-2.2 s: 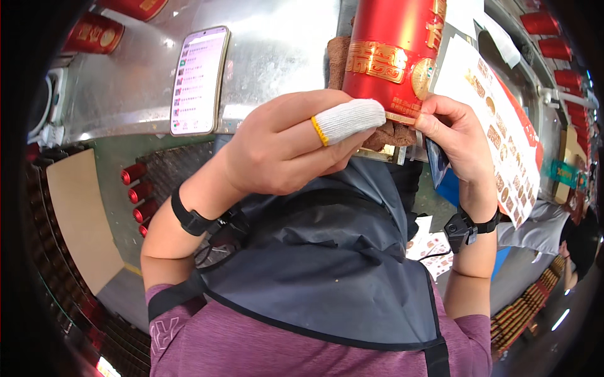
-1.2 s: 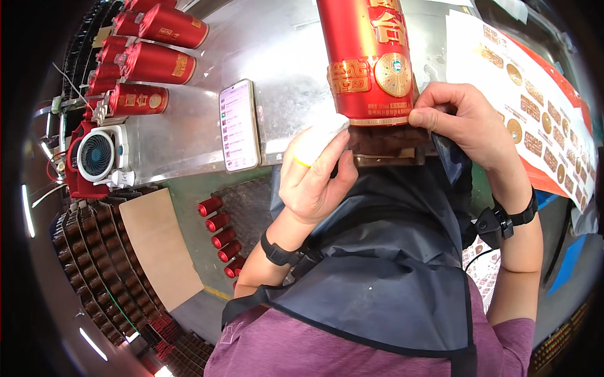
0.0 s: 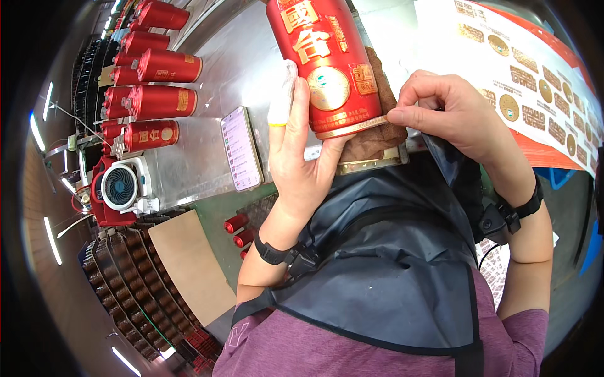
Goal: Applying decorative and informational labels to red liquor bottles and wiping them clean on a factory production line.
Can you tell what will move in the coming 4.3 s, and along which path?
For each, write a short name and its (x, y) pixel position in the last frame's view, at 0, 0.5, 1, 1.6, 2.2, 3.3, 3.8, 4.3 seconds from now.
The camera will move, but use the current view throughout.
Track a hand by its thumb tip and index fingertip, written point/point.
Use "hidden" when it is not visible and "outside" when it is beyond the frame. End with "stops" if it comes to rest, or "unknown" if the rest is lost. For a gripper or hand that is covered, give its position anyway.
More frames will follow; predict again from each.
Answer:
red liquor bottle with gold labels: (323, 58) (327, 63) (327, 62) (328, 63) (333, 64) (333, 66) stops
dark blue scraper card: (447, 162) (435, 160) (433, 161) (435, 159) stops
left hand: (350, 128)/(301, 78) (343, 130)/(292, 86) (340, 130)/(293, 89) (324, 148)/(307, 118) (332, 168)/(329, 144) (350, 168)/(340, 139) (363, 166)/(364, 140) (367, 169)/(367, 142)
right hand: (393, 115)/(406, 122) (382, 116)/(395, 123) (382, 117)/(396, 126) stops

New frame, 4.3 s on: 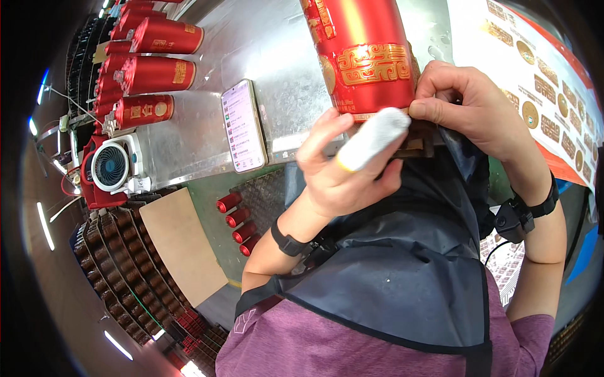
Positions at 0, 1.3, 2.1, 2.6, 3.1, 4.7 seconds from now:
red liquor bottle with gold labels: (361, 47) (356, 41) (353, 37) (358, 43) (356, 45) (356, 48)
thin gold label strip: (365, 117) (391, 116) (355, 118) (377, 114) (371, 115) (366, 115)
dark blue scraper card: (461, 151) (455, 154) (456, 157) (471, 164) (465, 160) (456, 157)
left hand: (385, 157)/(390, 129) (369, 153)/(370, 127) (378, 150)/(379, 125) (381, 112)/(355, 45) (381, 116)/(338, 44) (354, 112)/(312, 66)

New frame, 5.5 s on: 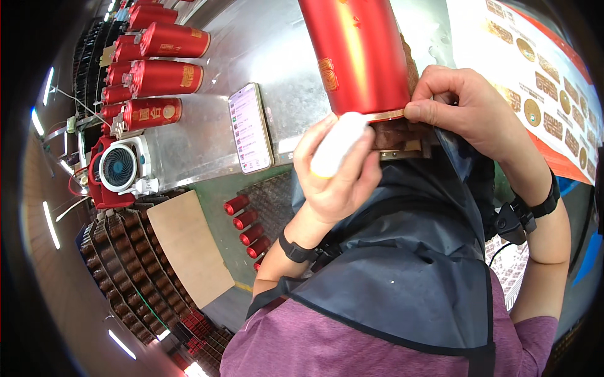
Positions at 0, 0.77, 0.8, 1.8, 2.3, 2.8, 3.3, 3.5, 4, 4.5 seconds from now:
thin gold label strip: (383, 115) (374, 118) (374, 117) (376, 115) (379, 115) (379, 116) (375, 115) stops
left hand: (364, 154)/(362, 128) (359, 154)/(339, 123) (359, 155)/(340, 124) (362, 157)/(345, 127) (371, 155)/(364, 127) (379, 121)/(380, 74) (369, 115)/(350, 66) (366, 116)/(344, 65) (366, 116)/(327, 69) (352, 119)/(319, 82)
right hand: (404, 108)/(419, 118) (405, 109)/(419, 118) (404, 109)/(418, 118) (405, 108)/(421, 118) (403, 107)/(417, 118) (401, 112)/(414, 120) (417, 107)/(420, 112) (414, 109)/(417, 114) (407, 111)/(416, 117) (410, 99)/(416, 106)

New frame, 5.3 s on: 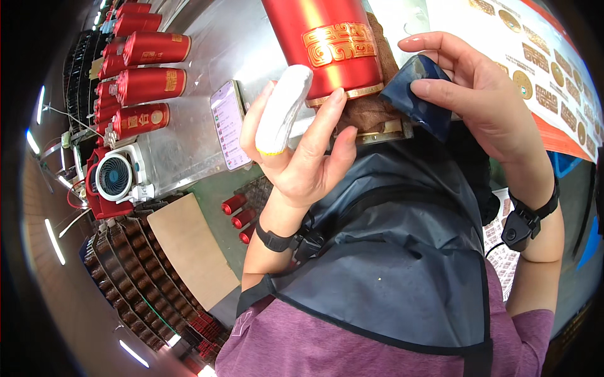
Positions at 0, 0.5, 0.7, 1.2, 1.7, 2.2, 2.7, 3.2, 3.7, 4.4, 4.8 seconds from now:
thin gold label strip: (355, 93) (343, 97) (342, 97) (348, 96) (355, 94) (348, 95) (359, 93) (357, 94) (345, 99) (324, 107) (353, 98)
left hand: (347, 126)/(333, 91) (337, 108)/(358, 97) (341, 110)/(361, 95) (330, 127)/(324, 99) (342, 126)/(342, 98) (333, 101)/(248, 50) (346, 90)/(265, 37) (347, 92)/(263, 37) (312, 144)/(289, 106) (359, 129)/(372, 110) (343, 144)/(333, 115)
right hand: (421, 84)/(400, 51) (420, 91)/(400, 50) (420, 90)/(399, 49) (416, 65)/(397, 45) (375, 54)/(364, 26) (372, 55)/(362, 24) unknown

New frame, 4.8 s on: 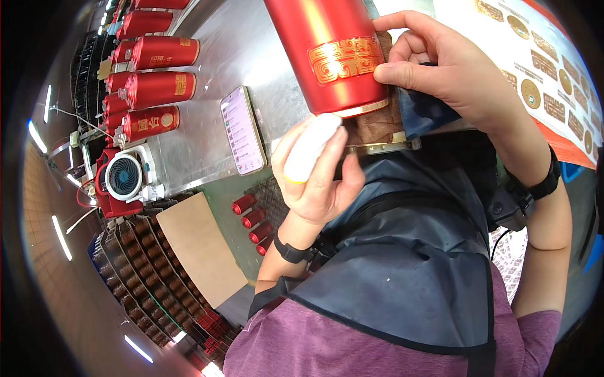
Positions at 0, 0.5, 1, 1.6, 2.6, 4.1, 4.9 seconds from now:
thin gold label strip: (361, 109) (360, 112) (383, 105) (343, 110) (366, 103) (372, 99) (376, 100)
dark blue scraper card: (426, 111) (427, 112) (428, 110) (418, 104) (381, 6) hidden (376, 13)
left hand: (351, 153)/(340, 127) (338, 152)/(328, 124) (364, 141)/(372, 125) (352, 109)/(316, 55) (330, 133)/(332, 121) (332, 133)/(349, 122) (339, 138)/(346, 121)
right hand: (375, 72)/(369, 35) (378, 75)/(375, 37) (378, 73)/(374, 35) (407, 113)/(395, 71) outside outside outside/(314, 0)

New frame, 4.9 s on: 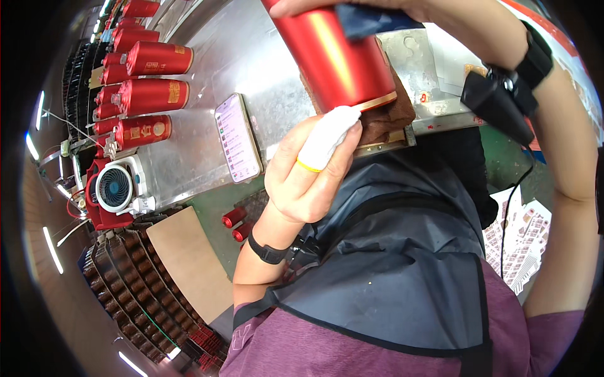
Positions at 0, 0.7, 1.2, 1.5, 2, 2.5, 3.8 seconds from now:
red liquor bottle with gold labels: (333, 45) (331, 40) (334, 34) (331, 42) (336, 36) (326, 39) (308, 37)
thin gold label strip: (377, 102) (379, 104) (385, 103) (381, 104) (384, 102) (376, 106) (336, 103)
dark blue scraper card: (376, 21) outside outside (377, 23) (386, 25) (390, 19) (581, 85)
left hand: (339, 140)/(349, 122) (334, 155)/(350, 128) (340, 142)/(361, 127) (336, 145)/(359, 128) (337, 143)/(360, 126) (331, 146)/(350, 131) (298, 139)/(314, 126)
right hand: (286, 4)/(316, 7) outside outside outside outside (291, 7)/(306, 16) unknown

